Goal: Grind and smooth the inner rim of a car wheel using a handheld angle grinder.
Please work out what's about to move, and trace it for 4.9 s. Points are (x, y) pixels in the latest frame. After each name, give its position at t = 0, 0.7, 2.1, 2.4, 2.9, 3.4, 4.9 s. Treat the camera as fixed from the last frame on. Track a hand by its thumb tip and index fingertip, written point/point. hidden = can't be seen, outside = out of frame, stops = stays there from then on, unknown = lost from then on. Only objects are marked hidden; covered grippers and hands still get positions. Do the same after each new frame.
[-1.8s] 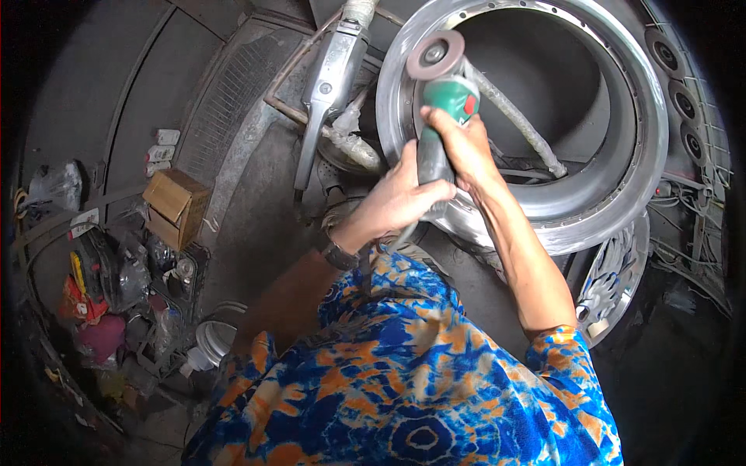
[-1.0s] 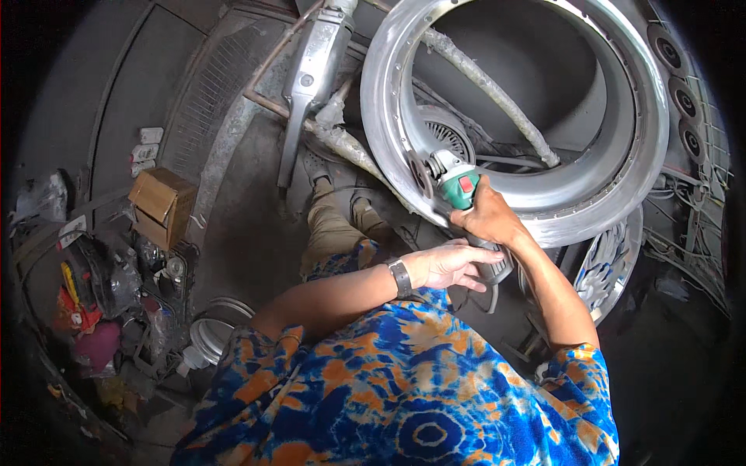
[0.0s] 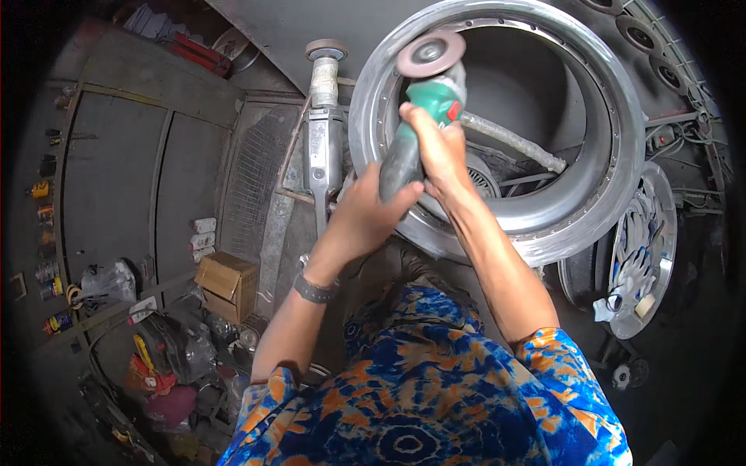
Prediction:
green angle grinder: (424, 116) (454, 214) (443, 161) (431, 139) (424, 187) (465, 229) (434, 183)
left hand: (418, 188)/(391, 176) (395, 178)/(386, 172) (392, 188)/(374, 179) (448, 206)/(410, 156) (450, 245)/(440, 215) (506, 268)/(513, 265) (471, 242)/(474, 240)
right hand: (407, 107)/(410, 108) (440, 226)/(463, 202) (425, 163)/(430, 148) (411, 133)/(412, 128) (414, 194)/(430, 175) (457, 242)/(480, 210) (425, 196)/(432, 176)

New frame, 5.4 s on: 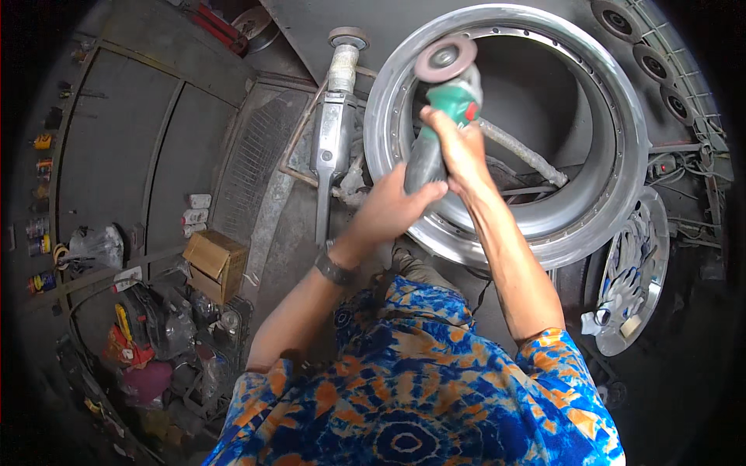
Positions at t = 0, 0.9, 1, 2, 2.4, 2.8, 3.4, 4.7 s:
green angle grinder: (442, 119) (492, 89) (494, 87) (434, 125) (423, 180) (463, 97) (418, 186) (514, 217)
left hand: (439, 185)/(433, 180) (468, 144)/(421, 129) (469, 143)/(420, 126) (430, 196)/(416, 182) (440, 241)/(442, 243) (442, 161)/(413, 147) (432, 247)/(430, 242) (450, 29)/(413, 27)
right hand: (428, 111)/(431, 110) (485, 70)/(472, 78) (489, 67)/(474, 76) (418, 124)/(428, 121) (408, 191)/(437, 174) (445, 83)/(443, 86) (405, 193)/(436, 178) (503, 219)/(508, 203)

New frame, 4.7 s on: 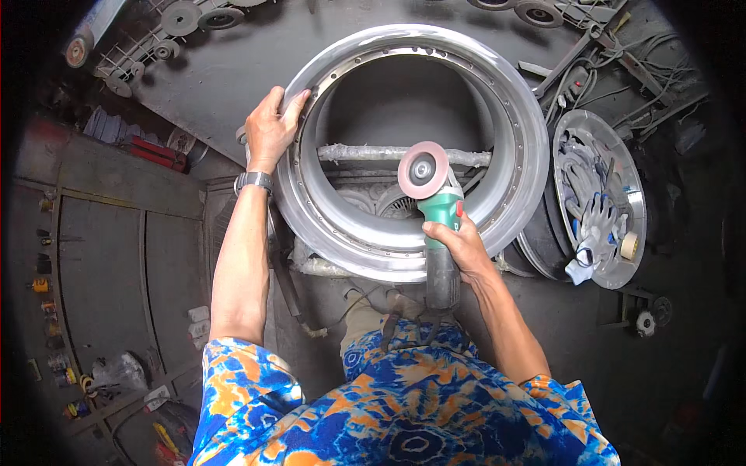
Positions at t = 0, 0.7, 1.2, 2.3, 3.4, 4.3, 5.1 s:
green angle grinder: (439, 218) (453, 211) (378, 174) (346, 212) (378, 239) (472, 284) (497, 357)
left hand: (306, 93)/(280, 107) (292, 203)/(285, 204) (350, 218)/(323, 207) (369, 254)/(360, 238) (425, 272)/(428, 262) (463, 352)/(449, 320) (465, 408)/(464, 364)
right hand: (426, 226)/(431, 209) (438, 208)/(446, 194) (364, 174)/(369, 165) (331, 221)/(353, 200) (371, 251)/(388, 219) (472, 282)/(462, 267) (484, 372)/(479, 341)

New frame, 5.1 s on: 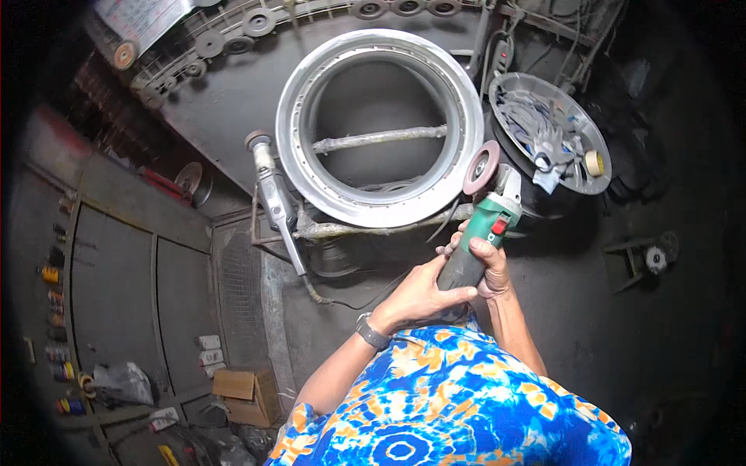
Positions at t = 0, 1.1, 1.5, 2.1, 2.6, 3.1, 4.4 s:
green angle grinder: (484, 231) (495, 191) (520, 196) (507, 205) (501, 226) (506, 258) (512, 256)
left hand: (474, 296)/(462, 264) (423, 214)/(416, 211) (289, 178)/(285, 181) (299, 164)/(293, 152) (295, 135)/(301, 109) (330, 71)/(337, 62) (298, 128)/(283, 121)
right hand: (475, 240)/(463, 224) (484, 200)/(478, 183) (510, 199)/(509, 184) (497, 201)/(503, 192) (494, 219)/(506, 213) (497, 249)/(511, 247) (512, 246)/(517, 240)

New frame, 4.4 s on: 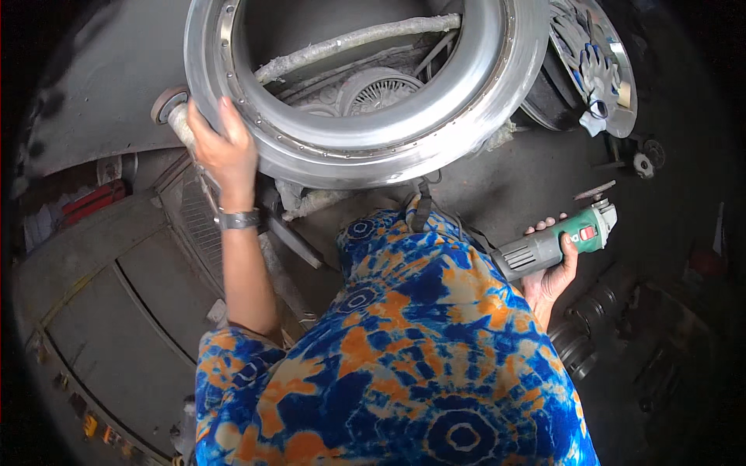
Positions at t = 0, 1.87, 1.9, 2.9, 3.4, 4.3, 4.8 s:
green angle grinder: (562, 241) (562, 246) (563, 246) (471, 29) outside outside outside
large silver spokeless wheel rim: (367, 49) (292, 23) (298, 23) (316, 19) stops
left hand: (229, 96)/(197, 93) (264, 126)/(252, 136) (266, 124)/(255, 136) (435, 129)/(421, 76) (405, 95)/(386, 48) outside (360, 5)/outside
right hand: (566, 238)/(564, 215) (559, 243)/(564, 221) (559, 243)/(564, 221) (492, 11)/(459, 1) outside (426, 37)/outside (335, 36)/outside

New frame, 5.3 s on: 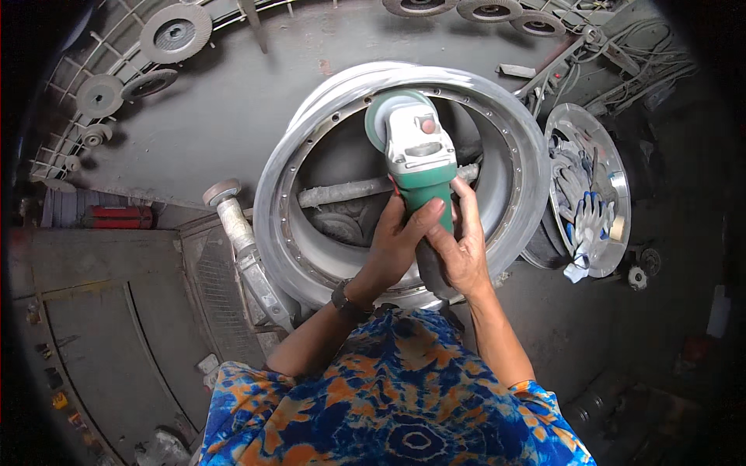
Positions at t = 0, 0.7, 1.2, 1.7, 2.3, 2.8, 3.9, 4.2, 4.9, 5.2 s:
green angle grinder: (423, 181) (462, 178) (445, 179) (420, 180) (490, 190) (408, 183) (420, 183) (484, 187) (428, 187) (480, 194)
left hand: (434, 205)/(437, 187) (471, 196)/(469, 176) (457, 195)/(452, 169) (434, 197)/(431, 173) (500, 202)/(497, 183) (422, 202)/(423, 178) (433, 202)/(428, 176) (490, 205)/(488, 177) (437, 207)/(434, 181) (487, 209)/(482, 182)
right hand: (425, 224)/(447, 170) (458, 211)/(476, 176) (447, 215)/(466, 171) (428, 219)/(446, 167) (487, 217)/(498, 192) (421, 222)/(436, 172) (426, 220)/(444, 173) (477, 219)/(492, 193) (428, 223)/(445, 175) (473, 218)/(486, 193)

